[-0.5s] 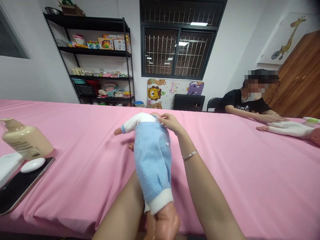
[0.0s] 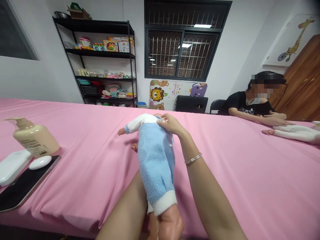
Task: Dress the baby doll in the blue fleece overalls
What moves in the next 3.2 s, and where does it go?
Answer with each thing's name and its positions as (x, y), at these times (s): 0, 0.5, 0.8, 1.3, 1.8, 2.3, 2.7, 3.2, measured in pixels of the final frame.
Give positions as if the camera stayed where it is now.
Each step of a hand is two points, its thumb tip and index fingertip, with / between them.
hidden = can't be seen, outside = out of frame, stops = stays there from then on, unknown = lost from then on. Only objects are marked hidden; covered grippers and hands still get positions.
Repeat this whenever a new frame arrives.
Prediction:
baby doll in a white top: (154, 141) (174, 147) (175, 148) (180, 145) (161, 145) (161, 146) (157, 145) (159, 144)
blue fleece overalls: (157, 161) (178, 167) (179, 166) (187, 166) (164, 168) (157, 169) (154, 170) (158, 169)
right hand: (157, 122)/(159, 118) (162, 124)/(168, 109) (172, 131)/(175, 117) (190, 137)/(193, 130) (171, 139)/(171, 141) (184, 138)/(182, 142) (177, 147)/(183, 150) (181, 138)/(181, 141)

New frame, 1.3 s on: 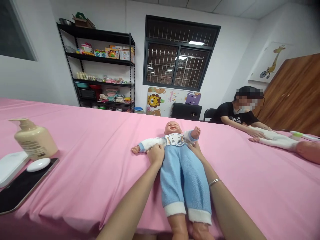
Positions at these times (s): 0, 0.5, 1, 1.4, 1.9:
baby doll in a white top: (177, 151) (159, 150) (158, 151) (156, 150) (157, 149)
blue fleece overalls: (183, 171) (161, 173) (155, 174) (152, 174) (156, 173)
left hand: (161, 146)/(162, 150) (144, 142)/(141, 136) (143, 140)/(143, 139) (139, 135)/(138, 138) (138, 139)/(136, 135)
right hand: (186, 143)/(189, 136) (169, 144)/(169, 146) (180, 143)/(179, 148) (174, 151)/(179, 155) (178, 143)/(177, 147)

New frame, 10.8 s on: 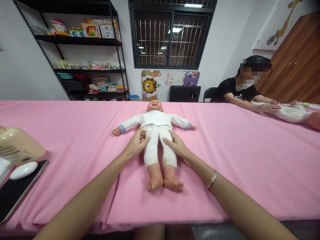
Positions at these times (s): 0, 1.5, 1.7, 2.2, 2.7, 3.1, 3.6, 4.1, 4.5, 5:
blue fleece overalls: hidden hidden hidden outside (147, 184) (152, 176) (155, 172) (168, 174) (163, 172) (160, 173)

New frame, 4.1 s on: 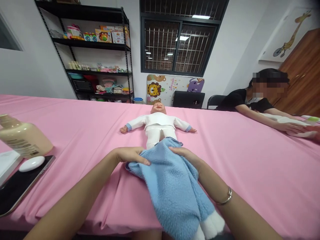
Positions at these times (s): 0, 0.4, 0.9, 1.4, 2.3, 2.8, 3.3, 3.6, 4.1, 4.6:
blue fleece overalls: (170, 179) (164, 176) (162, 177) (170, 172) (162, 158) (157, 161) (155, 168) (150, 165) (161, 164) (162, 163)
left hand: (149, 168)/(152, 169) (153, 164)/(151, 165) (150, 164)/(158, 153) (151, 185)/(157, 179) (148, 132)/(152, 128) (150, 138)/(153, 138) (152, 136)/(154, 138) (147, 141)/(147, 139) (150, 149)/(156, 141) (155, 147)/(160, 139)
right hand: (167, 148)/(158, 151) (162, 156)/(158, 153) (162, 151)/(157, 146) (172, 138)/(164, 138) (168, 140)/(165, 135) (173, 149)/(166, 146) (166, 155)/(160, 152) (164, 159)/(157, 153) (164, 153)/(165, 152) (165, 152)/(164, 149)

